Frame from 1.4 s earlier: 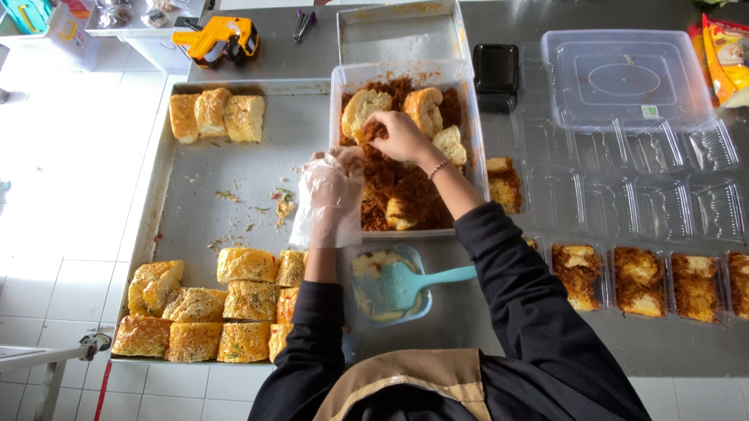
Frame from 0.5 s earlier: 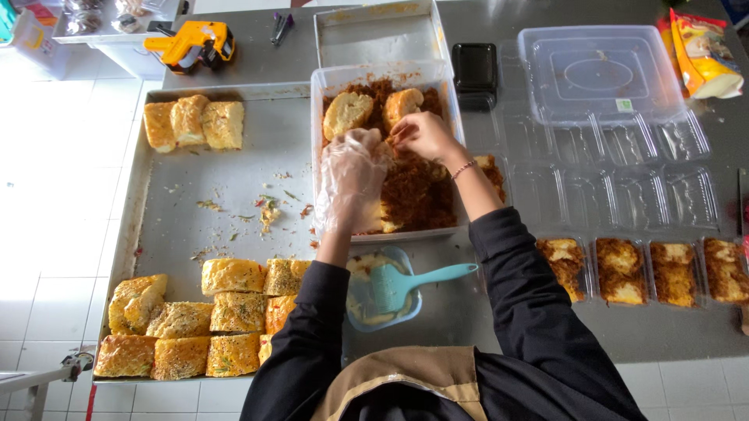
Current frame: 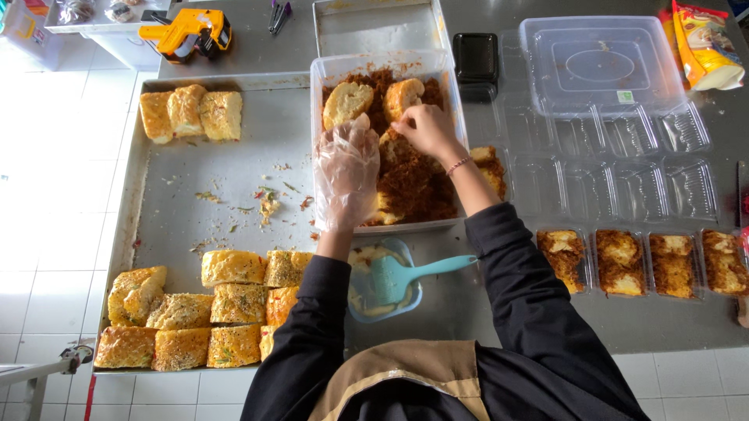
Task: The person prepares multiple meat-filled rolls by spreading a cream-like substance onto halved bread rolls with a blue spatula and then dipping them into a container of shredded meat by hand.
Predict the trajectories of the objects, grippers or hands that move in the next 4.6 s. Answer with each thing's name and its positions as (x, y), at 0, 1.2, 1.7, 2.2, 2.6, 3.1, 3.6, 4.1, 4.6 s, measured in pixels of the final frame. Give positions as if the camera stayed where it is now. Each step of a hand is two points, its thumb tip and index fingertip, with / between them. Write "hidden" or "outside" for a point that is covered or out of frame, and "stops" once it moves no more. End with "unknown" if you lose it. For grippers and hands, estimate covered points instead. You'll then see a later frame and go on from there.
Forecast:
handful of shredded meat: (396, 129) hidden (432, 210) (414, 139) (388, 136) (401, 131) (402, 133) (419, 175) (434, 211)
left hand: (371, 140)/(363, 126) (368, 144)/(365, 145) (367, 151)/(363, 135) (362, 150)/(359, 140) (365, 147)/(358, 137) (397, 168)/(384, 152) (369, 147)/(361, 139) (375, 153)/(366, 143) (364, 151)/(350, 141)
right hand: (392, 126)/(402, 132) (429, 225)/(445, 203) (427, 225)/(438, 207) (428, 148)/(412, 137) (387, 139)/(406, 141) (394, 145)/(392, 132) (402, 127)/(398, 122) (436, 165)/(444, 166) (433, 227)/(445, 215)

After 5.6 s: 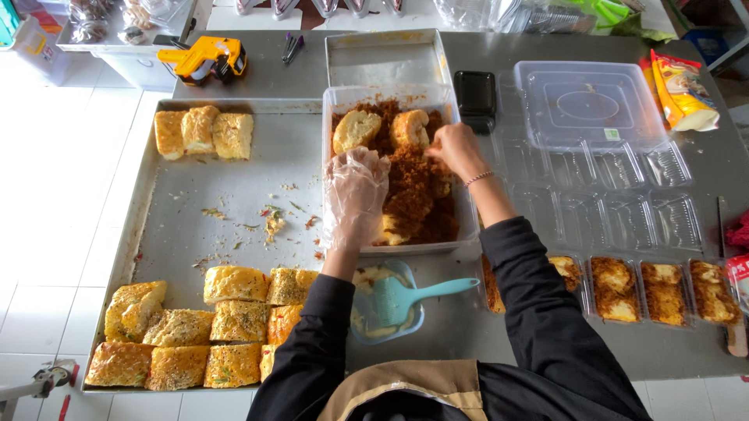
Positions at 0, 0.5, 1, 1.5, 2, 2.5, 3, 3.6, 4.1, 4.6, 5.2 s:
handful of shredded meat: (431, 153) (430, 147) (432, 188) (434, 224) (407, 116) (405, 108) (412, 104) (407, 118) (409, 114) (415, 99) (418, 111)
right hand: (428, 151)/(438, 149) (426, 151)/(435, 142) (447, 227)/(455, 221) (438, 241)/(448, 230) (404, 120)/(426, 128) (410, 108)/(424, 114) (415, 101)/(421, 109) (391, 144)/(410, 99) (399, 132)/(421, 98) (419, 100)/(421, 98) (416, 113)/(432, 119)

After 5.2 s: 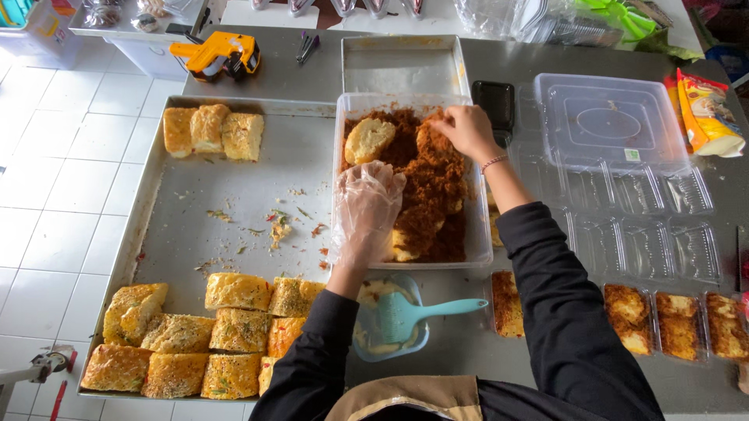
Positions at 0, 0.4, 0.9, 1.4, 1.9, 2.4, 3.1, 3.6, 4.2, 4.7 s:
handful of shredded meat: (435, 122) (439, 121) (441, 107) (446, 123) (443, 186) (440, 241) (442, 135) (433, 120) (428, 119) (423, 119)
left hand: (402, 175)/(384, 183) (402, 173)/(390, 183) (445, 120)/(449, 106) (423, 136)/(421, 135) (429, 135)/(431, 136) (393, 158)/(395, 142) (374, 157)/(373, 143) (373, 152)/(377, 141) (375, 155)/(376, 132) (374, 159)/(373, 138)
right hand: (434, 124)/(450, 131) (447, 123)/(439, 118) (455, 103)/(455, 82) (453, 135)/(453, 124) (457, 208)/(463, 206) (436, 254)/(444, 246) (451, 138)/(465, 145) (435, 116)/(447, 116) (434, 110)/(448, 122) (425, 119)/(435, 118)

